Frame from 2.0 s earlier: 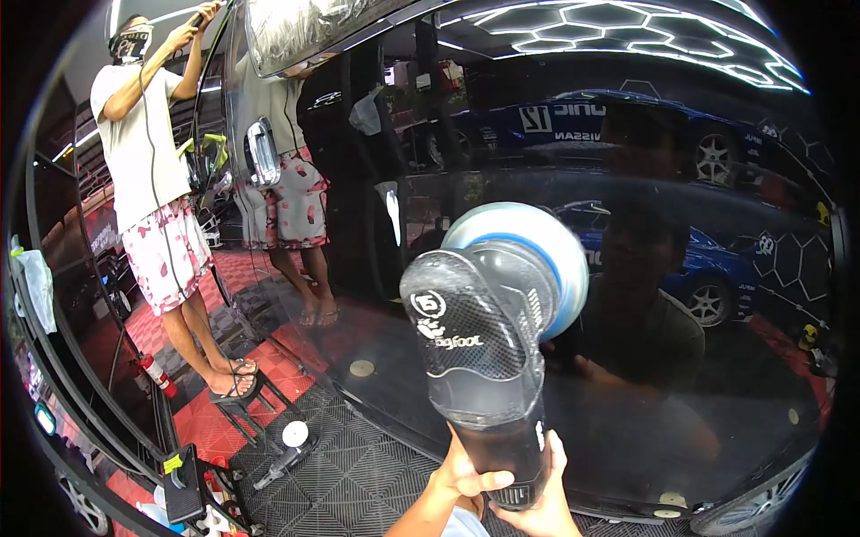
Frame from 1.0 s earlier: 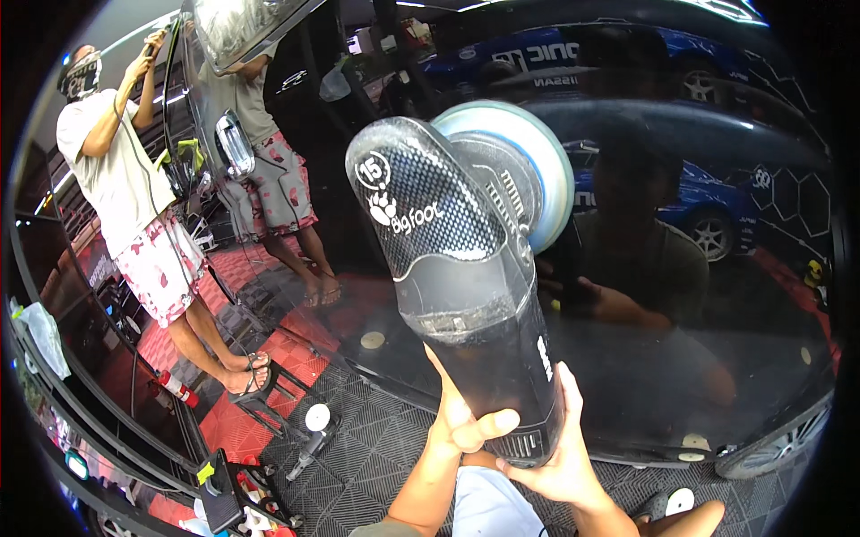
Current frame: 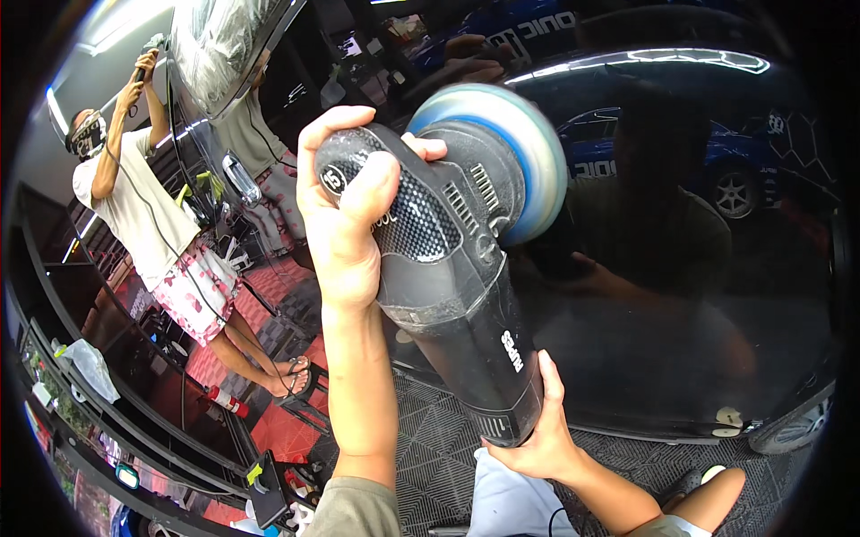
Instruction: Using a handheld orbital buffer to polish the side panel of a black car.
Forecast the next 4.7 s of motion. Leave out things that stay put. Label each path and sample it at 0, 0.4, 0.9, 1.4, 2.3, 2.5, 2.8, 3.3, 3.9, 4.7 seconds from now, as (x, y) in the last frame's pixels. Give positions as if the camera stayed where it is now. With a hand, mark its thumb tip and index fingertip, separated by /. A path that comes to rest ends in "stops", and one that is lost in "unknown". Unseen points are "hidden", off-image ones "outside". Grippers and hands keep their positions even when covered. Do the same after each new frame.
black orbital polisher with blue and white pad: (446, 262) (543, 248) (714, 235) (831, 253) (824, 294) (756, 290) (624, 277) (454, 270) (419, 294) (400, 294)
left hand: (385, 165)/(358, 106) (530, 98)/(478, 25) unknown
right hand: (487, 440)/(545, 351) (537, 455)/(609, 358) (628, 474)/(712, 355) (695, 479)/(776, 359) (695, 472)/(736, 402) (646, 467)/(714, 369) (575, 469)/(655, 365) (501, 450)/(550, 355) (477, 438)/(518, 353) (481, 436)/(520, 342)

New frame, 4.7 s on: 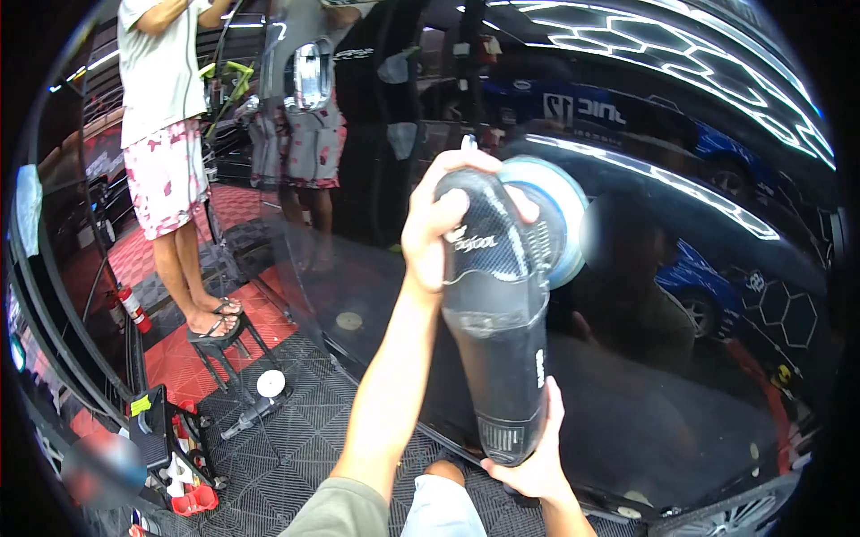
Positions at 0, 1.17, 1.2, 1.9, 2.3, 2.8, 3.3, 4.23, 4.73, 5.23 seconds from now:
black orbital polisher with blue and white pad: (500, 298) hidden hidden (768, 462) (713, 422) (644, 381) (554, 329) (546, 290) (643, 313) (720, 352)
right hand: (483, 467)/(548, 384) outside/(704, 502) (694, 536)/(709, 502) (643, 531)/(665, 499) (573, 517)/(593, 480) (536, 497)/(558, 454) (495, 472)/(564, 409) (502, 477)/(570, 388) (558, 498)/(634, 413) (603, 532)/(682, 438)

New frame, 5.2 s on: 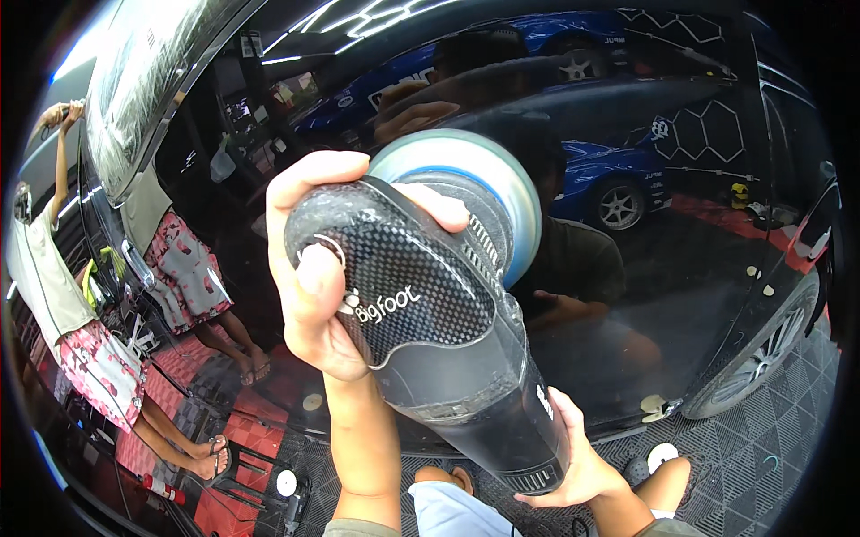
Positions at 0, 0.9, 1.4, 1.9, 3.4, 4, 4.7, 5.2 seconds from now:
black orbital polisher with blue and white pad: (441, 329) (695, 289) (788, 276) (773, 266) (419, 341) (384, 343) (337, 338) (255, 347)
left hand: (272, 263)/(340, 150) (752, 187)/(721, 126) (801, 184)/(787, 136) (770, 163)/(766, 152) (230, 268)/(310, 153) (199, 285)/(257, 179) (203, 289)/(225, 227) (166, 310)/(181, 262)
right hand: (518, 510)/(550, 392) (644, 467)/(664, 418) (716, 443)/(720, 392) (705, 448)/(707, 395) (511, 507)/(540, 387) (489, 509)/(515, 385) (451, 492)/(466, 383) (381, 484)/(378, 382)

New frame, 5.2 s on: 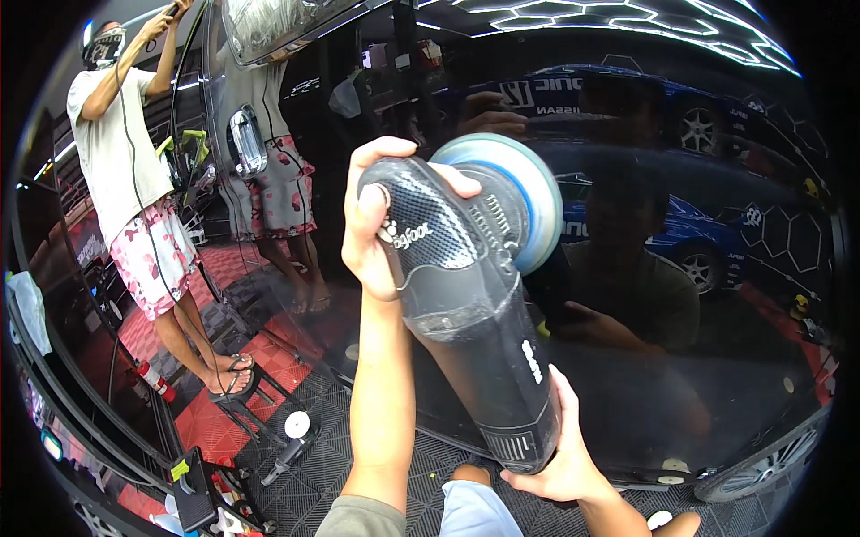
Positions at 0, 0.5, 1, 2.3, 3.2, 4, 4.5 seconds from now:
black orbital polisher with blue and white pad: (464, 289) (447, 280) (695, 319) hidden hidden hidden (816, 374)
left hand: (363, 192)/(405, 142) (332, 191)/(372, 145) (735, 197)/(719, 136) unknown
right hand: (504, 476)/(553, 367) (512, 475)/(556, 358) (641, 508)/(689, 400) (752, 500)/(772, 445) (752, 500)/(769, 450) (757, 492)/(764, 451) (696, 501)/(711, 465)

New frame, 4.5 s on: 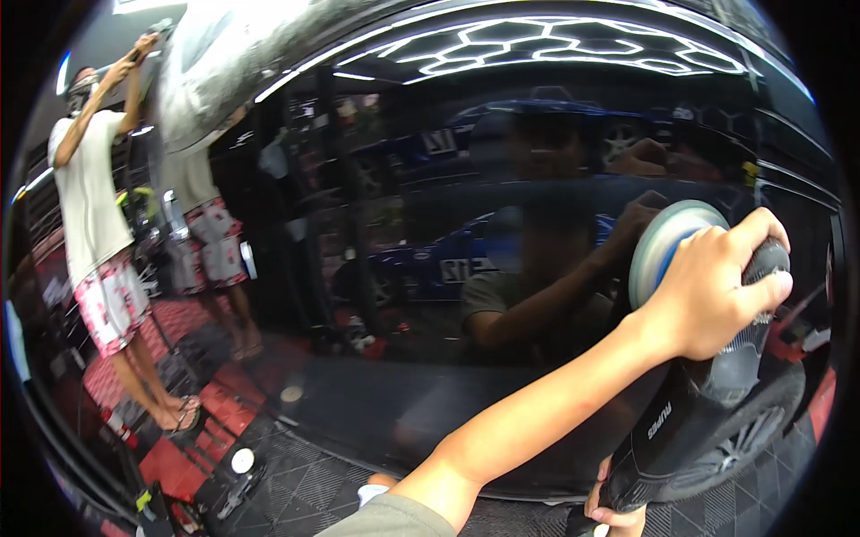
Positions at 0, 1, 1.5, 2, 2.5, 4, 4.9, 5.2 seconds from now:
black orbital polisher with blue and white pad: (705, 365) (329, 328) (266, 318) (393, 365) (617, 367) (311, 372) (427, 388) (544, 399)
left hand: (779, 285)/(769, 256) (254, 270)/(291, 216) (193, 271)/(218, 239) (301, 320)/(340, 256) (669, 282)/(685, 223) (232, 341)/(252, 312) (357, 366)/(391, 300) (576, 378)/(596, 291)
right hand: (591, 512)/(602, 474) (356, 471)/(399, 402) (316, 456)/(337, 388) (421, 503)/(458, 430) (545, 523)/(604, 435) (357, 490)/(377, 432) (437, 517)/(476, 447) (500, 525)/(554, 450)

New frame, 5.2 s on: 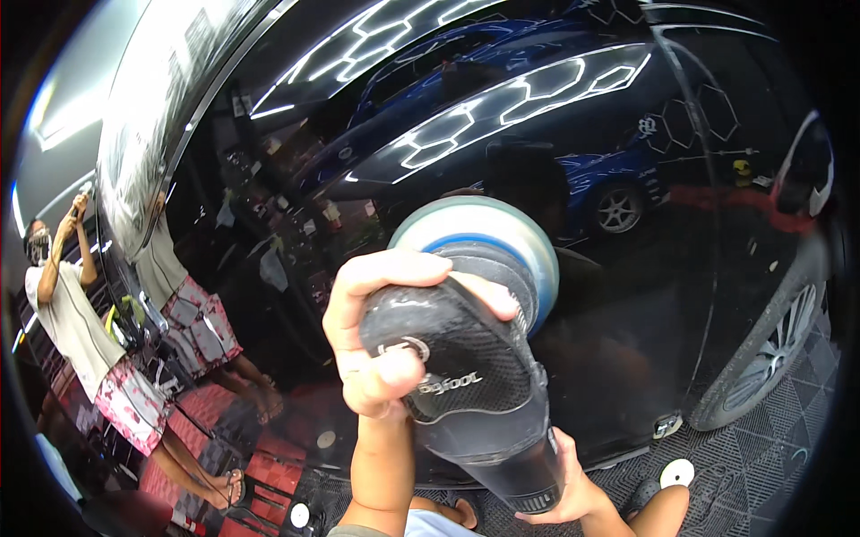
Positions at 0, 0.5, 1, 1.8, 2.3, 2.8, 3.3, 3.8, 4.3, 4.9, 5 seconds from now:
black orbital polisher with blue and white pad: (477, 383) (730, 311) (556, 342) (253, 384) (243, 378) (303, 343) (488, 280) (729, 196) (506, 285) (269, 362) (252, 365)
left hand: (392, 369)/(423, 250) (795, 218)/(778, 158) (501, 262)/(505, 142) (181, 378)/(188, 336) (171, 361)/(176, 320) (188, 303)/(217, 230) (315, 153)/(378, 75) (722, 36)/(703, 15) (403, 150)/(420, 76) (186, 328)/(204, 276) (174, 337)/(192, 291)
right hand: (514, 517)/(545, 425) (640, 476)/(650, 461) (558, 492)/(583, 407) (349, 496)/(351, 420) (339, 499)/(340, 417) (431, 518)/(442, 406) (568, 512)/(587, 371) (701, 457)/(708, 345) (554, 501)/(589, 374) (375, 501)/(384, 407) (350, 501)/(360, 409)

